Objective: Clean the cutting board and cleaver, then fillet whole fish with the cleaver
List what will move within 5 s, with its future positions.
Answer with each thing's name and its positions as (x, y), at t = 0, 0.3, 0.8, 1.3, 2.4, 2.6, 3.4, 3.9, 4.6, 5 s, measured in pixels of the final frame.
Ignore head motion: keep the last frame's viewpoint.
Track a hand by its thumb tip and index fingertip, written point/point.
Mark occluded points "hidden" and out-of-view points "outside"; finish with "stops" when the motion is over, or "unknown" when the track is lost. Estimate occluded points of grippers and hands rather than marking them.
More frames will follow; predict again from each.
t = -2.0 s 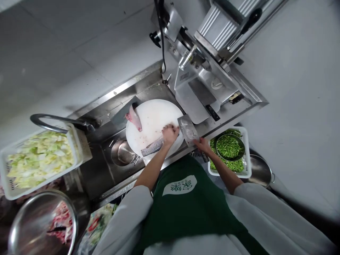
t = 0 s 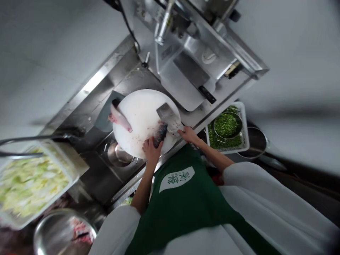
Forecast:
steel cleaver: (170, 118) (171, 128) (168, 139) (169, 138) (170, 141) (166, 134) (168, 143) (158, 146) (160, 150) (158, 146)
long skin-on fish fillet: (159, 135) (155, 137) (134, 147) (139, 146) (139, 143) (140, 143) (141, 142) (141, 144) (152, 141) (151, 141)
left hand: (159, 141)/(153, 137) (151, 146)/(148, 136) (158, 133)/(156, 134) (156, 131)/(155, 134) (156, 134)/(157, 136) (156, 135)/(157, 136) (157, 136)/(158, 137) (157, 140)/(158, 139) (145, 140)/(144, 138) (145, 143)/(145, 141)
right hand: (177, 131)/(179, 133) (176, 142)/(177, 144) (170, 152)/(171, 153) (170, 151)/(172, 153) (171, 152)/(172, 154) (170, 149)/(170, 151) (167, 153)/(169, 156) (159, 156)/(160, 158) (161, 158)/(162, 162) (158, 155)/(160, 157)

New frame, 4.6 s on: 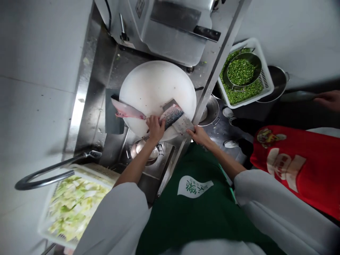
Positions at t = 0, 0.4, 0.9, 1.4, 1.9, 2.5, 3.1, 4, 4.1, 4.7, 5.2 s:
steel cleaver: (182, 123) (178, 120) (178, 133) (183, 131) (180, 135) (176, 130) (177, 133) (179, 135) (179, 135) (181, 135) (183, 136)
long skin-on fish fillet: (169, 117) (169, 116) (170, 119) (178, 116) (177, 116) (174, 116) (171, 115) (167, 115) stops
left hand: (162, 118)/(160, 119) (164, 120)/(163, 120) (164, 121)/(163, 121) (175, 117)/(174, 118) (170, 118)/(170, 119) (158, 132)/(159, 133) (155, 130)/(157, 130) (157, 130)/(154, 129) stops
right hand: (187, 130)/(190, 134) (183, 128)/(185, 131) (182, 139)/(185, 141) (188, 136)/(190, 138) (184, 139)/(186, 142) (181, 137)/(184, 140) (182, 139)/(184, 141) (187, 147)/(182, 141) (186, 146)/(183, 142) (194, 148)/(188, 138) (192, 146)/(189, 145)

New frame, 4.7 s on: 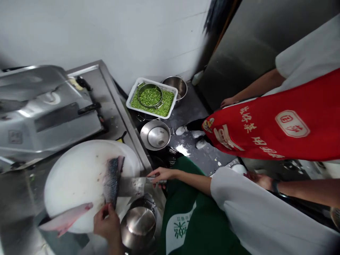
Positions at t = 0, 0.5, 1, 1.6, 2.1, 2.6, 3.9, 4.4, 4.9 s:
right hand: (150, 186)/(146, 179) (151, 183)/(151, 184) (150, 182)/(151, 184) unknown

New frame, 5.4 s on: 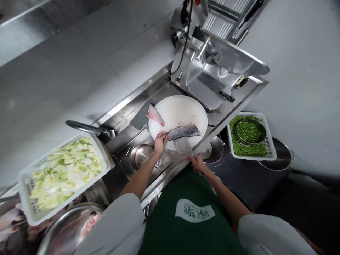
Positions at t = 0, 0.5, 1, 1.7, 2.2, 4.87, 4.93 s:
steel cleaver: (183, 146) (182, 144) (179, 142) (176, 143) (174, 143) (173, 150) (170, 143)
left hand: (168, 137)/(169, 138) (168, 137)/(169, 138) (166, 138)/(167, 139) (164, 139)/(165, 141) (163, 139)/(165, 141) (181, 130)/(184, 128) (182, 132)/(184, 130)
right hand: (186, 155)/(189, 158) (186, 152)/(189, 156) (184, 151)/(188, 155) (180, 153)/(185, 157) (178, 152)/(182, 158) (174, 156)/(179, 163) (173, 155)/(178, 162)

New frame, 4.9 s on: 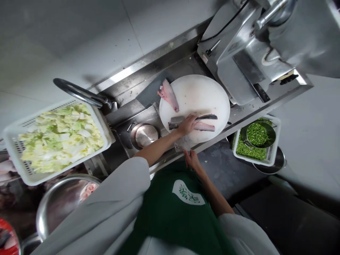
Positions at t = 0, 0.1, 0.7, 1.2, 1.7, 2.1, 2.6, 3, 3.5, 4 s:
steel cleaver: (182, 140) (180, 132) (180, 132) (186, 128) (187, 127) (188, 126) (171, 120) (174, 130) (184, 116) (238, 117)
long skin-on fish fillet: (194, 120) (194, 121) (185, 112) (166, 127) (170, 129) (165, 134) (164, 133) (165, 135) (165, 130) (202, 87)
left hand: (197, 122)/(199, 119) (197, 124)/(199, 121) (177, 115)/(177, 112) (154, 126)/(152, 127) (170, 132)/(167, 135) (168, 136)/(166, 135) (167, 132)/(167, 134) (168, 132)/(167, 135) (168, 125)/(168, 126) (209, 89)/(207, 92)
right hand: (182, 148)/(185, 155) (181, 147)/(185, 153) (180, 145)/(181, 151) (187, 142)/(189, 149) unknown

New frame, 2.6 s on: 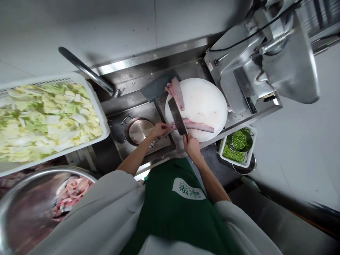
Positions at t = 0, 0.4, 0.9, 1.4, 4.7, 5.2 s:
steel cleaver: (177, 118) (178, 128) (190, 115) (237, 122) (187, 129) (181, 120)
long skin-on fish fillet: (168, 129) (169, 132) (171, 126) (220, 91) (165, 141) (139, 154)
left hand: (172, 129)/(170, 131) (173, 129)/(171, 131) (174, 121)/(174, 123) (227, 94)/(223, 96) (161, 141)/(148, 144) (144, 151)/(132, 151)
right hand: (184, 136)/(185, 138) (183, 143)/(183, 146) (191, 135)/(191, 138) (232, 139)/(226, 144) (198, 143)/(199, 139) (194, 135)/(194, 131)

